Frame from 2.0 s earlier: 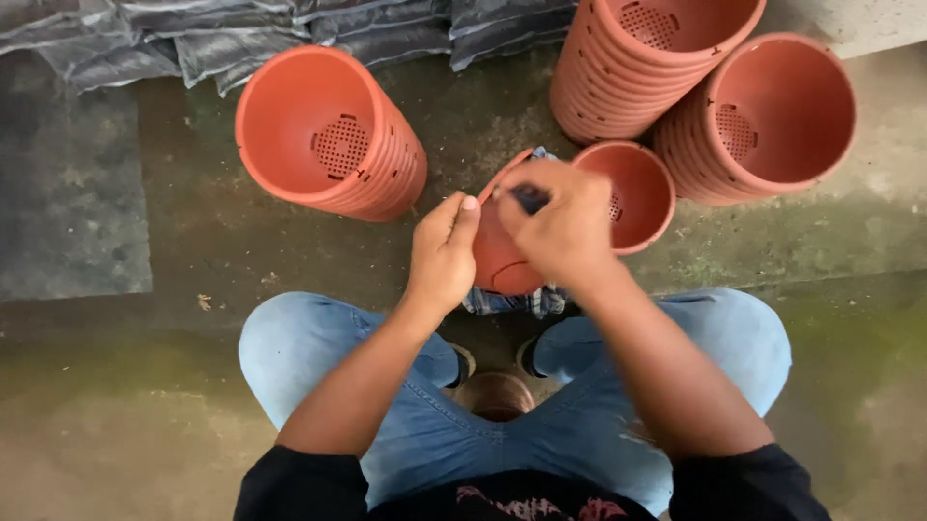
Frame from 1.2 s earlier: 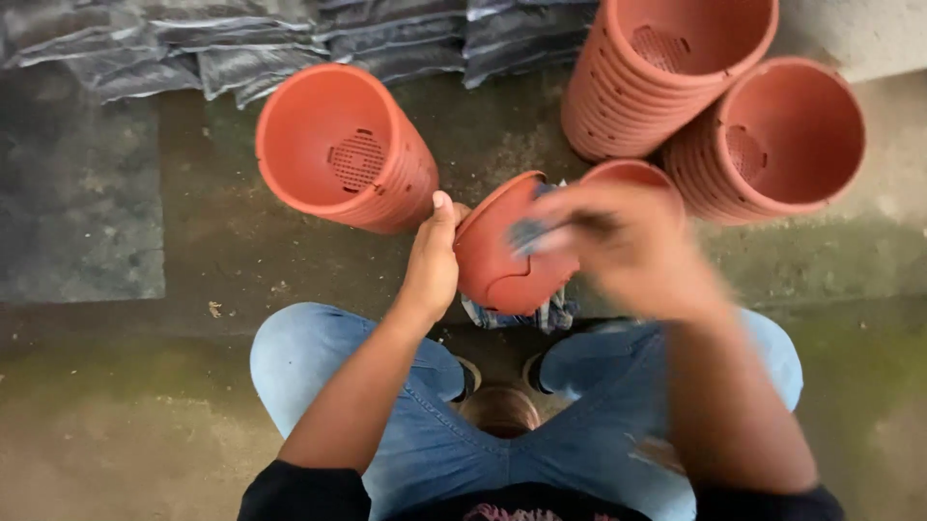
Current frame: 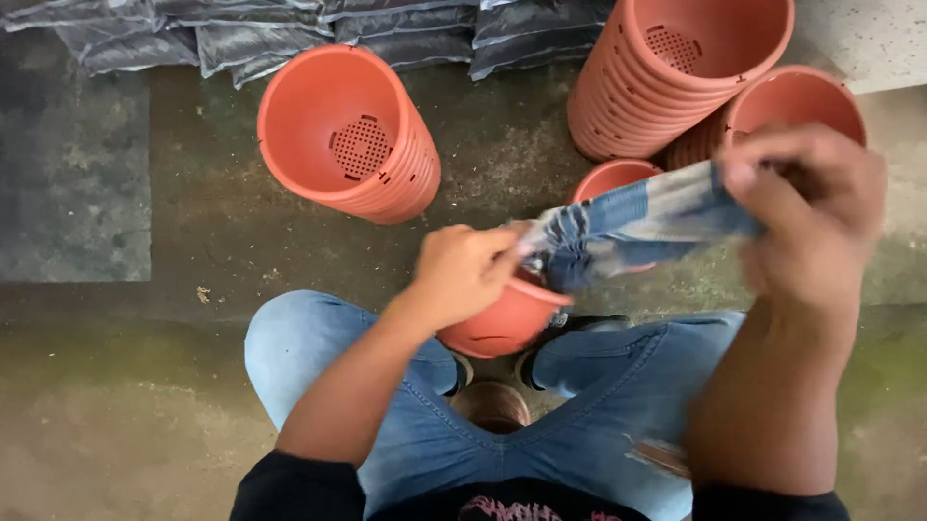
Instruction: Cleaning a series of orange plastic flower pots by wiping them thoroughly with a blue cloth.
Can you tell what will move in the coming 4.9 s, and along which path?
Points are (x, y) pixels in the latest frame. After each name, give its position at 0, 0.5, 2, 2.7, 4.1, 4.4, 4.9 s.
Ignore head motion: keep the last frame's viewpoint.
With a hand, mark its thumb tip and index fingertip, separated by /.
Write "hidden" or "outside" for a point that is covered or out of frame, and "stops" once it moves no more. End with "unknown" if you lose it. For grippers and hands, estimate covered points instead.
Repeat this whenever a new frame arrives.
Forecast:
orange plastic flower pot: (504, 307) (481, 312) (493, 247) (529, 238) (518, 249) (512, 253) (512, 257)
blue plaid cloth: (623, 224) (518, 252) (543, 212) (568, 199) (567, 204) (564, 207) (571, 202)
orange scalloped pot saucer: (485, 342) (464, 352) hidden (543, 283) (531, 295) (524, 296) (530, 306)
left hand: (523, 245)/(503, 268) (489, 231)/(480, 255) (477, 216)/(489, 235) (486, 211)/(481, 256) (487, 211)/(474, 261) (481, 205)/(463, 256) (478, 204)/(459, 252)
right hand: (726, 165)/(737, 157) (505, 282)/(493, 223) (491, 232)/(490, 220) (553, 189)/(562, 180) (540, 194)/(544, 185) (541, 208)/(550, 204) (538, 196)/(556, 190)

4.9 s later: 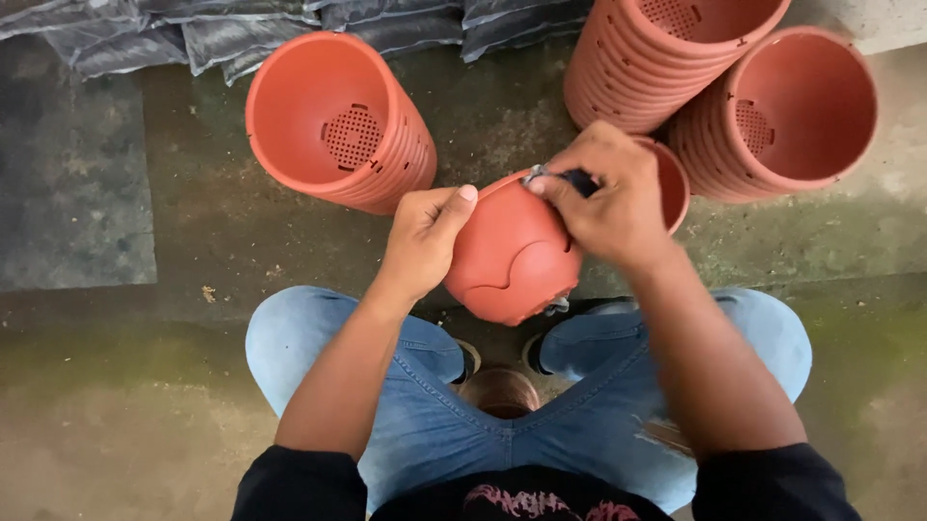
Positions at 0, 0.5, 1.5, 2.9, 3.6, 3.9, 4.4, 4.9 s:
orange plastic flower pot: (507, 240) (505, 235) (505, 210) (506, 253) (486, 181) (504, 199) (518, 207) (506, 221)
blue plaid cloth: (565, 181) (570, 177) (590, 180) (563, 297) (528, 274) (538, 278) (549, 278) (551, 282)
orange scalloped pot saucer: (527, 289) (520, 283) (529, 271) (518, 292) (529, 264) (534, 251) (532, 260) (517, 269)
left hand: (470, 188)/(453, 238) (463, 191)/(444, 242) (412, 200)/(415, 246) (478, 201)/(488, 216) (477, 200)/(490, 198) (479, 202)/(492, 201) (481, 201)/(487, 217) (459, 185)/(466, 235)
right hand: (531, 176)/(548, 169) (548, 167)/(561, 166) (581, 135)/(590, 141) (513, 203)/(520, 202) (498, 196)/(498, 190) (519, 166)/(525, 159) (548, 157)/(537, 159) (534, 170)/(525, 169)

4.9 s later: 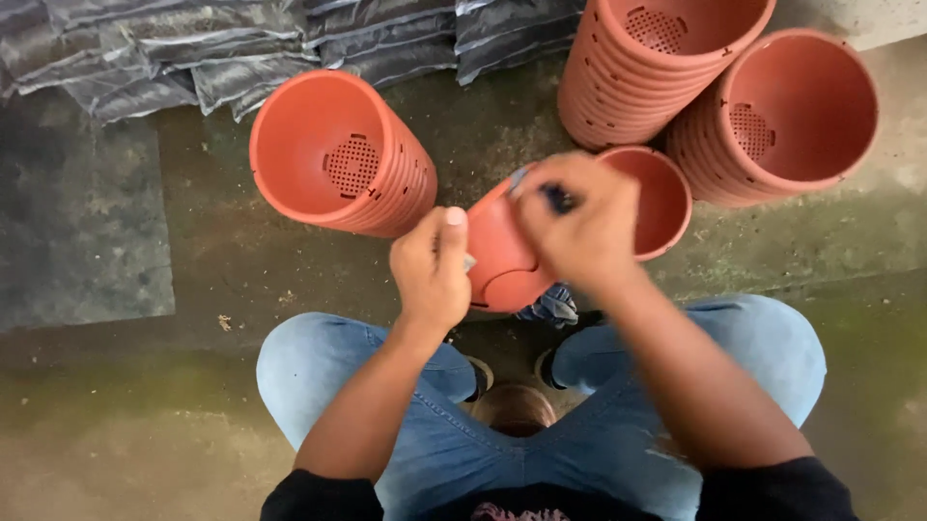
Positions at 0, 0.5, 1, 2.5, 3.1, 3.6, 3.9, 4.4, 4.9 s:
orange plastic flower pot: (503, 243) (484, 229) (467, 218) (469, 179) (454, 167) (519, 163) (472, 206) (438, 159) (507, 206)
blue plaid cloth: (550, 301) (561, 298) (560, 304) (519, 242) (531, 258) (496, 213) (470, 171) (463, 227) (534, 97)
orange scalloped pot saucer: (516, 289) (510, 282) (482, 283) (513, 170) (502, 155) (495, 149) (490, 145) (483, 139) (548, 234)
left hand: (454, 211)/(465, 257) (379, 210)/(406, 270) (349, 183)/(370, 221) (498, 244)/(483, 256) (439, 218)/(442, 222) (518, 234)/(516, 260) (452, 208)/(466, 224) (363, 182)/(403, 167) (478, 239)/(478, 239)
right hand: (527, 192)/(517, 192) (560, 168)/(561, 162) (516, 186)/(525, 193) (553, 175)/(548, 126) (588, 200)/(625, 232) (549, 215)/(520, 185) (490, 249)/(483, 166) (494, 276)/(476, 255) (575, 120)/(530, 120)

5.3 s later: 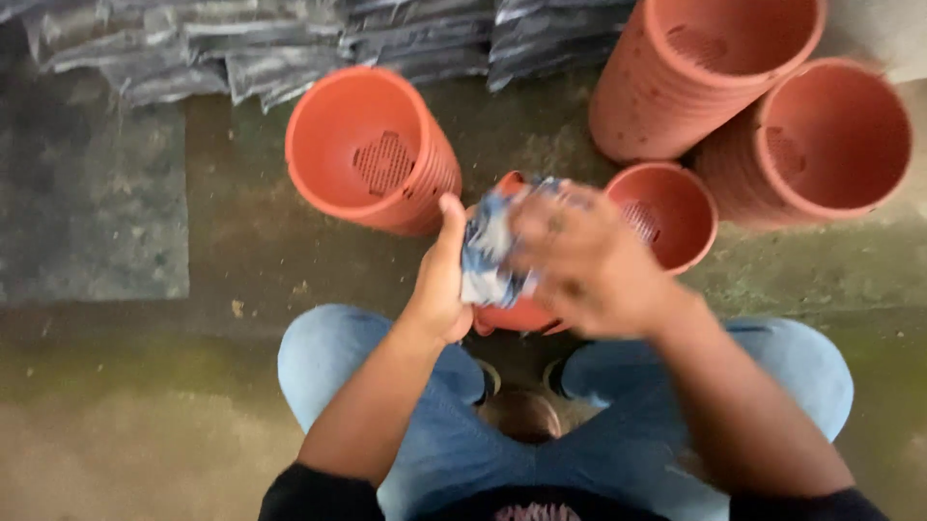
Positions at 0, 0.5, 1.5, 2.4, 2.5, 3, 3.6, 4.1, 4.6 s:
orange plastic flower pot: (514, 268) (504, 270) (533, 190) (484, 167) (466, 171) (463, 173) (503, 173) (477, 173) (479, 178)
blue plaid cloth: (500, 243) (504, 253) (565, 291) (565, 291) (565, 291) (540, 276) (523, 245) (530, 250) (539, 251)
orange scalloped pot saucer: hidden hidden (635, 204) (609, 185) (576, 194) (495, 288) stops
left hand: (448, 200)/(519, 201) (460, 196)/(507, 208) (483, 229)/(494, 220) (429, 225)/(449, 219) (397, 196)/(421, 175) (362, 172)/(387, 142) (446, 212)/(461, 165) (408, 192)/(425, 132) (367, 189)/(416, 143)
right hand: (530, 286)/(503, 269) (527, 304)/(504, 301) (544, 244)/(592, 131) (604, 169)/(566, 153) (572, 180)/(542, 182) (550, 285)/(551, 296) (502, 298)/(515, 252) (500, 318)/(503, 263) (519, 295)/(528, 238)

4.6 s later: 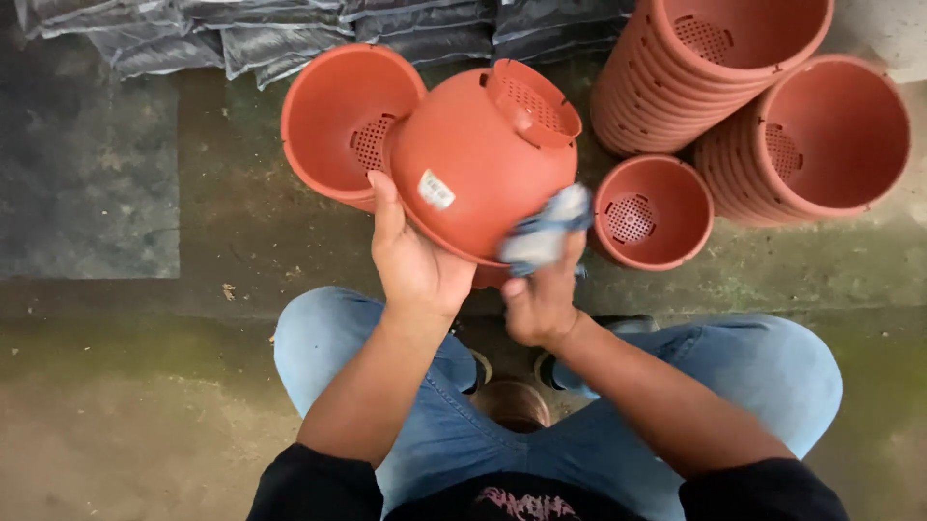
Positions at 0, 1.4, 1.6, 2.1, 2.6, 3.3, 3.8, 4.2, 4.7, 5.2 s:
orange plastic flower pot: (482, 162) (451, 151) (462, 152) (524, 173) (503, 190) (485, 189) (505, 186) (485, 161) (505, 169) (463, 147)
blue plaid cloth: (547, 232) (514, 252) (544, 272) (555, 214) (651, 223) (717, 195) (836, 203) (644, 245) (757, 254) (751, 293)
left hand: (367, 169)/(419, 124) (385, 236)/(383, 171) (332, 190)/(365, 123) (441, 187)/(485, 184) (405, 160)/(443, 113) (388, 160)/(429, 160) (407, 161)/(425, 143) (373, 156)/(415, 138) (375, 150)/(423, 129) (320, 159)/(364, 132)
right hand: (517, 283)/(528, 226) (506, 271)/(488, 268) (553, 203)/(541, 185) (527, 281)/(503, 247) (666, 196)/(629, 123) (905, 102)/(828, 81) (622, 193)/(623, 160) (543, 234)/(523, 235) (617, 165)/(628, 151) (659, 169)/(655, 154)

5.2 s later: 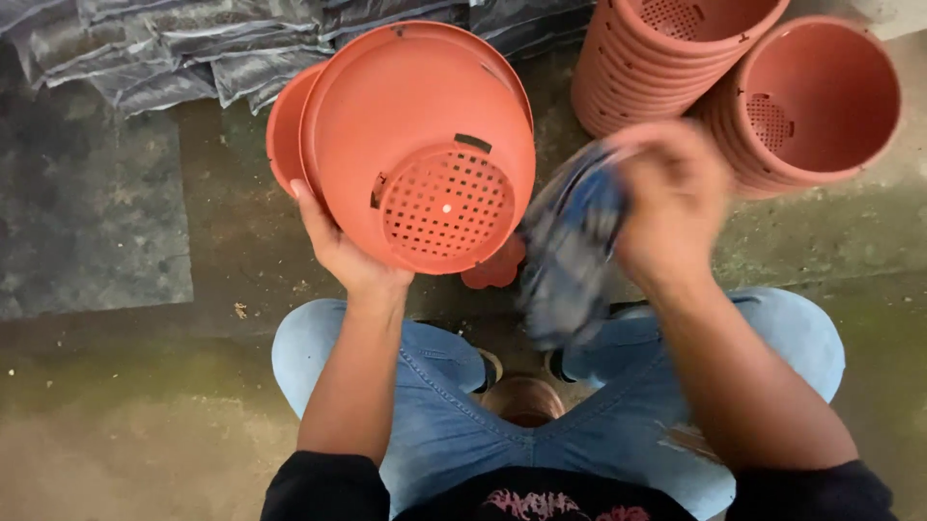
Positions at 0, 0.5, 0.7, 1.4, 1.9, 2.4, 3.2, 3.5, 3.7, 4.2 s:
orange plastic flower pot: (420, 148) (393, 152) (393, 143) (465, 177) (465, 162) (455, 145) (449, 143) (503, 211) (523, 242) (519, 288)
blue plaid cloth: (572, 246) (529, 264) (550, 257) (566, 270) (551, 285) (568, 238) (496, 308) (643, 213) (596, 166) (537, 209)
left hand: (284, 173)/(322, 142) (270, 210)/(323, 161) (261, 204)/(311, 157) (327, 203)/(367, 173) (330, 214)/(381, 201) (352, 215)/(359, 167) (339, 196)/(361, 143) (372, 173)/(407, 219) (438, 179)/(447, 241) (485, 212)/(483, 258)
right hand: (622, 150)/(615, 136) (542, 209)/(538, 148) (557, 209)/(558, 198) (582, 168)/(585, 119) (553, 173)/(539, 157) (511, 233)/(498, 255) (499, 295)/(475, 297) (672, 149)/(667, 130) (626, 174)/(590, 177) (521, 233)/(518, 229)

